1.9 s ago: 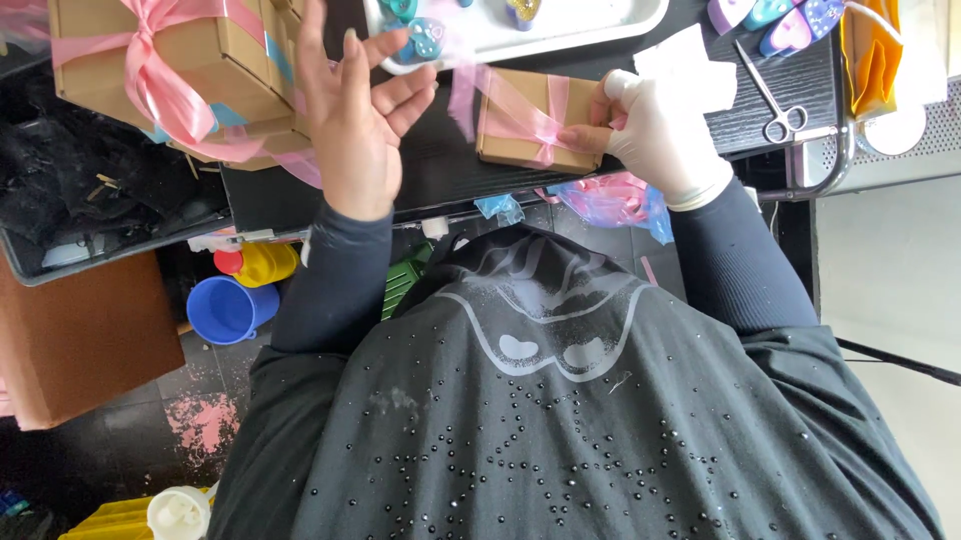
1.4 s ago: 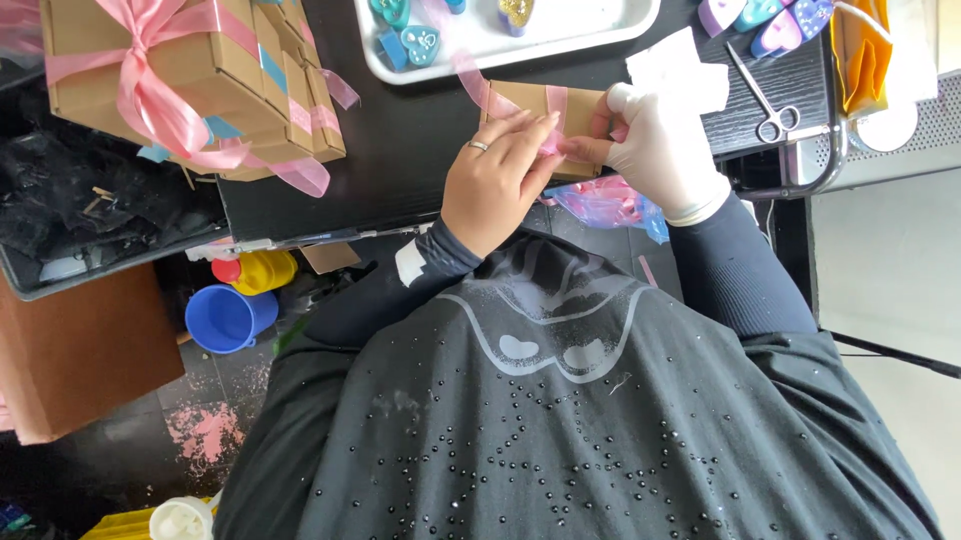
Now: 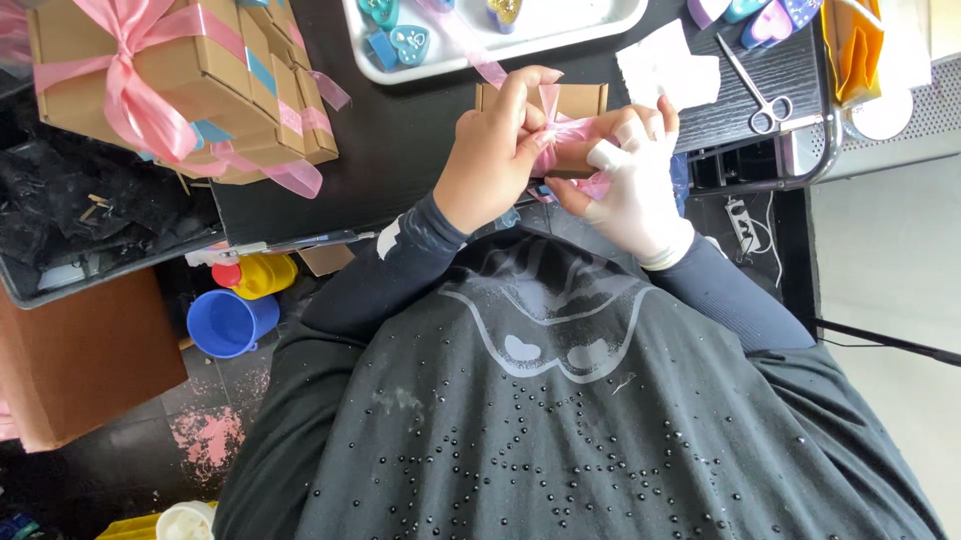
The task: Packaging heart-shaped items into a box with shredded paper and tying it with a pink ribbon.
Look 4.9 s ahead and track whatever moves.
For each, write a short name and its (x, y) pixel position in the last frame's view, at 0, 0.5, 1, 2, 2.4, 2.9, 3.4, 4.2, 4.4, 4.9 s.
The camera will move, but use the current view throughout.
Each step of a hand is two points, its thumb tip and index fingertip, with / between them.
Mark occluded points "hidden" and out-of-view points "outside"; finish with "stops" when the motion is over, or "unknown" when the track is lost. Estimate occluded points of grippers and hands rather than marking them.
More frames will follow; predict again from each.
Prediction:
small brown cardboard box: (544, 127) (537, 118) (539, 124) (545, 118) (553, 125) (549, 129) (539, 132) (551, 147) (548, 156) (545, 132)
pink ribbon: (551, 133) (548, 127) (551, 130) (563, 152) (556, 148) (549, 146) (536, 146) (537, 161) (531, 169) (523, 143)
left hand: (548, 132)/(552, 76) (539, 131)/(550, 77) (543, 136)/(558, 89) (539, 127)/(561, 101) (540, 136)/(574, 114) (538, 140)/(580, 125) (532, 151)/(495, 128) (488, 181)/(468, 204) (481, 179)/(467, 205) (477, 155)/(464, 185)
right hand: (554, 181)/(570, 160) (568, 203)/(577, 179) (540, 178)/(570, 153) (598, 257)/(621, 241) (626, 203)/(658, 184) (583, 200)/(610, 139) (544, 157)/(568, 151) (582, 133)/(596, 143) (577, 154)/(597, 155) (587, 155)/(558, 133)

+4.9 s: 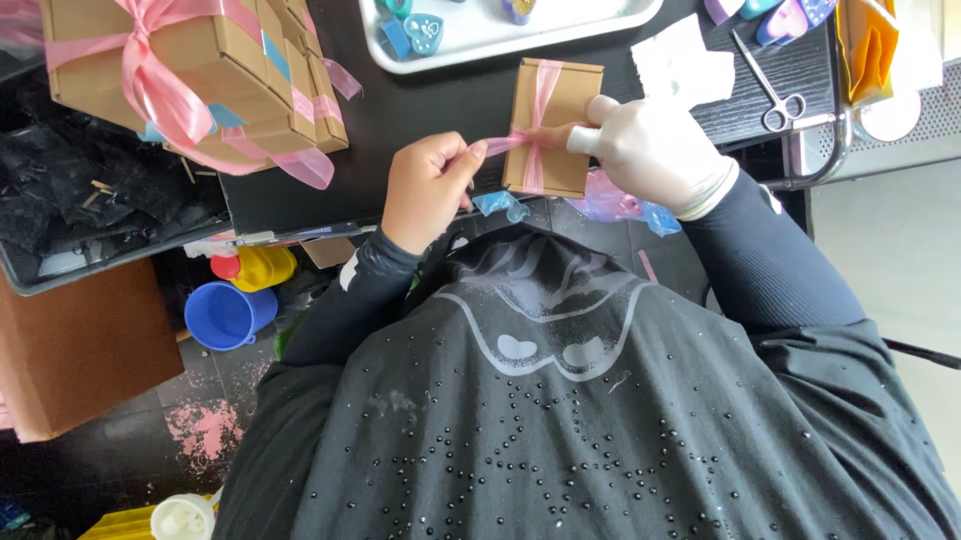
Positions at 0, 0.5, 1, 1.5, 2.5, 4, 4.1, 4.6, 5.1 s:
pink ribbon: (530, 138) (531, 136) (542, 125) (557, 136) (555, 140) (537, 146) stops
left hand: (484, 149)/(470, 179) (499, 178)/(504, 185) (532, 138)/(548, 114) (541, 146)/(555, 140) (546, 133)/(560, 116) (499, 142)/(500, 96) (496, 142)/(506, 91) (503, 149)/(520, 106) (498, 149)/(499, 103)
right hand: (594, 152)/(566, 129) (591, 156)/(563, 131) (606, 135)/(571, 128) (592, 120)/(610, 96) (575, 153)/(615, 122) (595, 125)/(609, 124) (599, 124)/(611, 123) (608, 113)/(621, 112) (607, 123)/(619, 128)

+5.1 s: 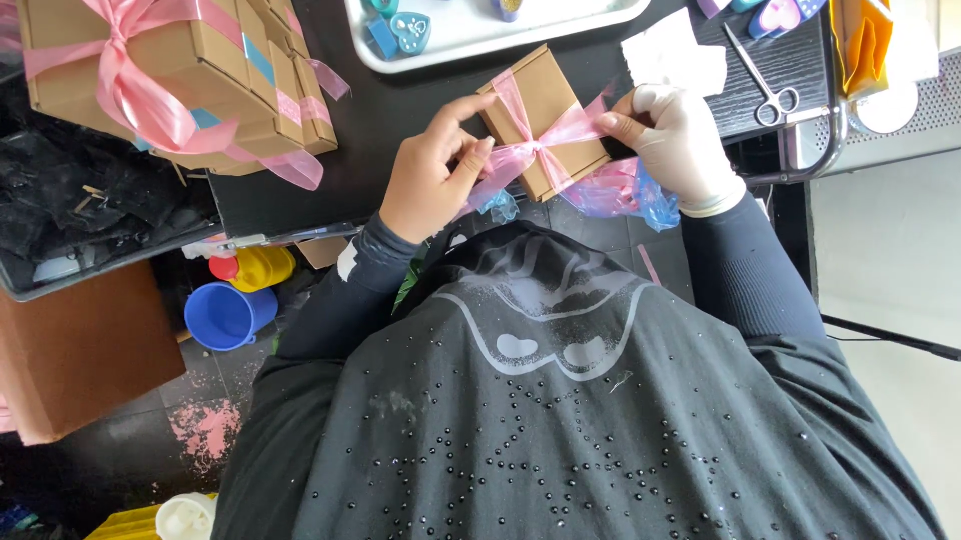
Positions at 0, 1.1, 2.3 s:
left hand: (491, 147)/(491, 100) (487, 149)/(473, 130) (478, 151)/(468, 124)
right hand: (601, 118)/(614, 123) (610, 118)/(613, 119) (613, 100)/(616, 115)

